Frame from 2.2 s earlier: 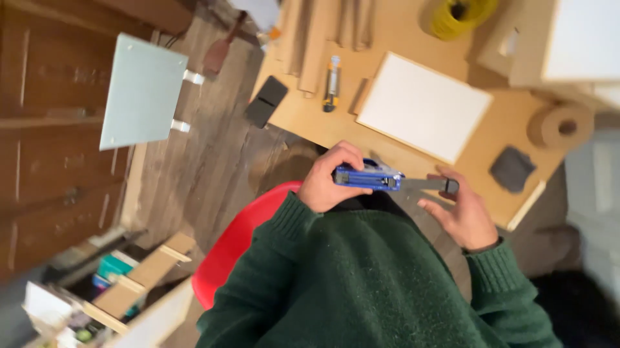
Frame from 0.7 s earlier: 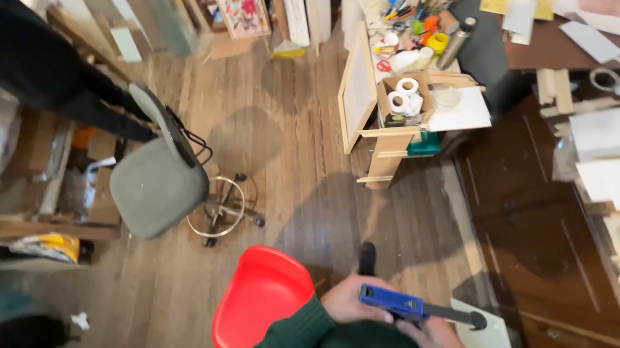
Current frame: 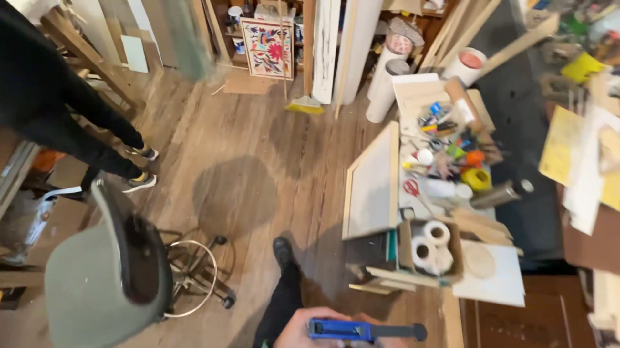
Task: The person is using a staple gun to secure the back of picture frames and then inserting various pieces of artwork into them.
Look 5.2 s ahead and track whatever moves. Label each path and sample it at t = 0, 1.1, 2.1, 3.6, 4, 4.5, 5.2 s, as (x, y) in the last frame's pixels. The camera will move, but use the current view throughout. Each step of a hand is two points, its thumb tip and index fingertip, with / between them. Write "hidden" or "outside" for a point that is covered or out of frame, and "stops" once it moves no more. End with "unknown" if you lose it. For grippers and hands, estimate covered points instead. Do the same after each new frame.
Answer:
blue staple gun: (341, 331) outside outside outside outside outside outside
left hand: (340, 342)/(348, 320) (354, 3)/outside outside outside outside outside outside
right hand: (361, 331)/(358, 320) outside outside unknown

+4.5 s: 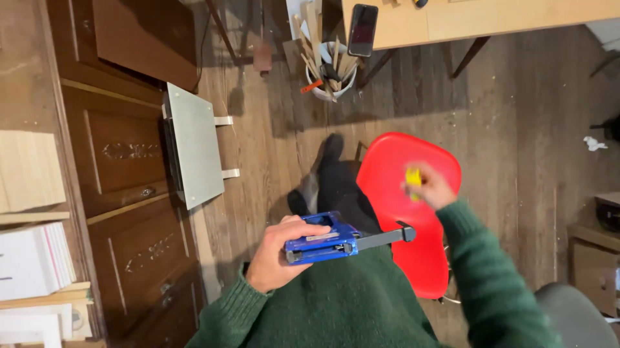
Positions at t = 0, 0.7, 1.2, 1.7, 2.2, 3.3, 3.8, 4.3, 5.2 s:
blue staple gun: (323, 243) (428, 12) outside (425, 5) (415, 13) (409, 13) (405, 8) (401, 10) (404, 14)
yellow staple box sleeve: (414, 183) (394, 32) (430, 21) (450, 12) stops
left hand: (318, 257)/(326, 231) (428, 25)/(430, 1) (432, 11)/outside (423, 19)/outside (415, 26)/(418, 1) (411, 26)/(411, 2) (407, 19)/outside (404, 22)/outside (402, 26)/(407, 1)
right hand: (408, 190)/(405, 172) (400, 35)/(388, 27) (427, 38)/outside (406, 23)/(411, 18) (406, 16)/(413, 12) (401, 18)/(402, 14) (400, 18)/(400, 17) (404, 13)/(407, 15) outside

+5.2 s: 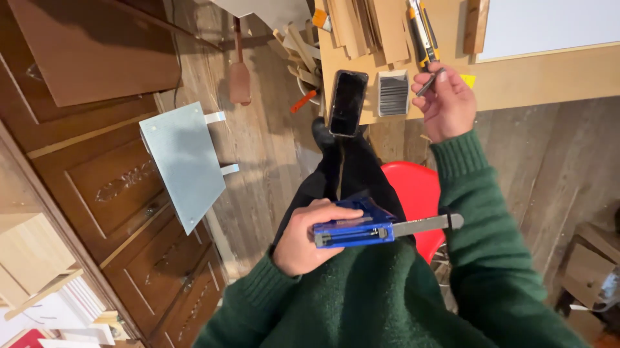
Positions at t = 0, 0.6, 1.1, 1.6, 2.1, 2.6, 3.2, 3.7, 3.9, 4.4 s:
blue staple gun: (355, 228) (387, 208) (385, 209) (389, 214) (394, 227) (417, 285) (413, 347) outside outside outside
strip of staples: (429, 82) (410, 138) (378, 230) (380, 240) hidden hidden hidden hidden hidden hidden
left hand: (351, 242)/(359, 214) (368, 219)/(384, 191) (389, 226)/(402, 197) (394, 235)/(406, 205) (383, 237)/(399, 210) (395, 297)/(411, 280) outside/(395, 303) outside outside outside
right hand: (442, 77)/(434, 69) (465, 212)/(450, 193) (416, 264)/(388, 229) (412, 275)/(389, 242) (481, 271)/(525, 230) (430, 344)/(466, 320) outside outside outside outside

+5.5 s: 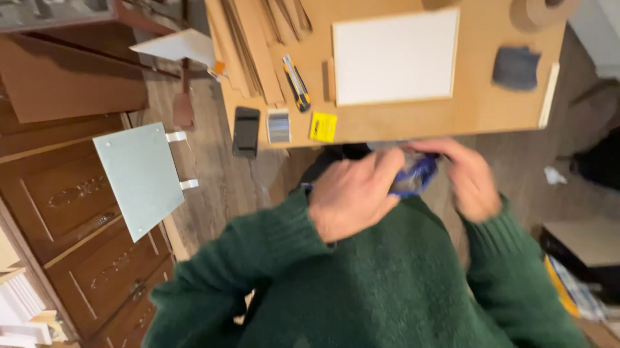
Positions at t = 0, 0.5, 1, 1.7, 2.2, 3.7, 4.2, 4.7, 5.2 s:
blue staple gun: (412, 176) (403, 171) (377, 187) (371, 188) (375, 192) (431, 154) (423, 147) (444, 146) (402, 151)
left hand: (400, 196)/(392, 167) (394, 194)/(394, 155) (376, 188)/(376, 184) (365, 209)/(386, 183) (375, 210)/(381, 185) (404, 201)/(414, 148) (399, 167)/(410, 132) (427, 183)/(424, 126) (397, 176)/(394, 145)
right hand: (454, 168)/(419, 148) (414, 136)/(392, 152) (415, 138)/(402, 157) (413, 133)/(402, 152) (413, 133)/(402, 150) (446, 144)/(503, 174) (487, 185)/(492, 120) (477, 159)/(478, 121) (570, 176)/(534, 116)

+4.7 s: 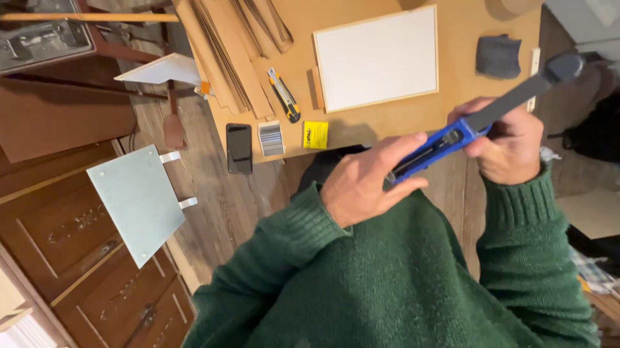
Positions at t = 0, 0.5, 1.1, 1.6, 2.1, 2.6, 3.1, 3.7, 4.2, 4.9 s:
blue staple gun: (436, 150) (396, 158) (397, 196) (407, 202) (404, 226) (411, 169) (390, 105) (351, 96) stops
left hand: (424, 189)/(414, 134) (393, 184)/(387, 153) (384, 228)/(374, 177) (383, 221)/(386, 190) (384, 252)/(376, 207) (328, 135)/(320, 127) (333, 108)/(313, 102) (333, 107)/(313, 92) stops
right hand: (470, 159)/(466, 121) (561, 172)/(520, 115) (486, 208)/(490, 182) (434, 243)/(446, 185) (419, 250)/(429, 212) (410, 201)/(413, 191) (407, 119)/(401, 102) (364, 104)/(361, 91) stops

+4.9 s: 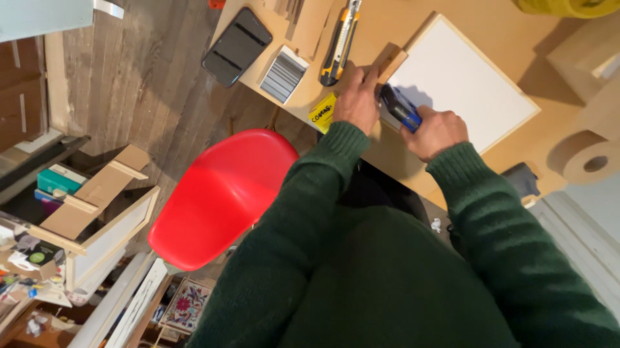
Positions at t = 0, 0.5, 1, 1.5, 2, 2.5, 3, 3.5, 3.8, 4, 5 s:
blue staple gun: (400, 107) (454, 85) (447, 69) (443, 70) (437, 71) (486, 86) (488, 82) (510, 98) (549, 134) (547, 134) (539, 129)
small wooden block: (391, 67) (417, 43) (424, 36) (425, 34) (421, 38) (445, 150) (531, 151) (544, 136) (550, 135) stops
left hand: (376, 102)/(376, 69) (408, 71)/(402, 34) (412, 64)/(414, 19) (412, 62)/(415, 19) (408, 58)/(413, 24) (429, 146)/(412, 139) (466, 75)/(461, 88) (468, 119)/(471, 107) (508, 125)/(518, 119) (508, 123)/(517, 116) (505, 118)/(501, 113)
right hand: (404, 128)/(419, 123) (451, 102)/(466, 97) (452, 86)/(465, 80) (449, 88)/(463, 82) (445, 92)/(461, 79) (456, 153)/(449, 137) (507, 160)/(518, 162) (517, 132)/(536, 134) (523, 130)/(543, 130) (517, 132)/(535, 133) (516, 133)/(532, 137)

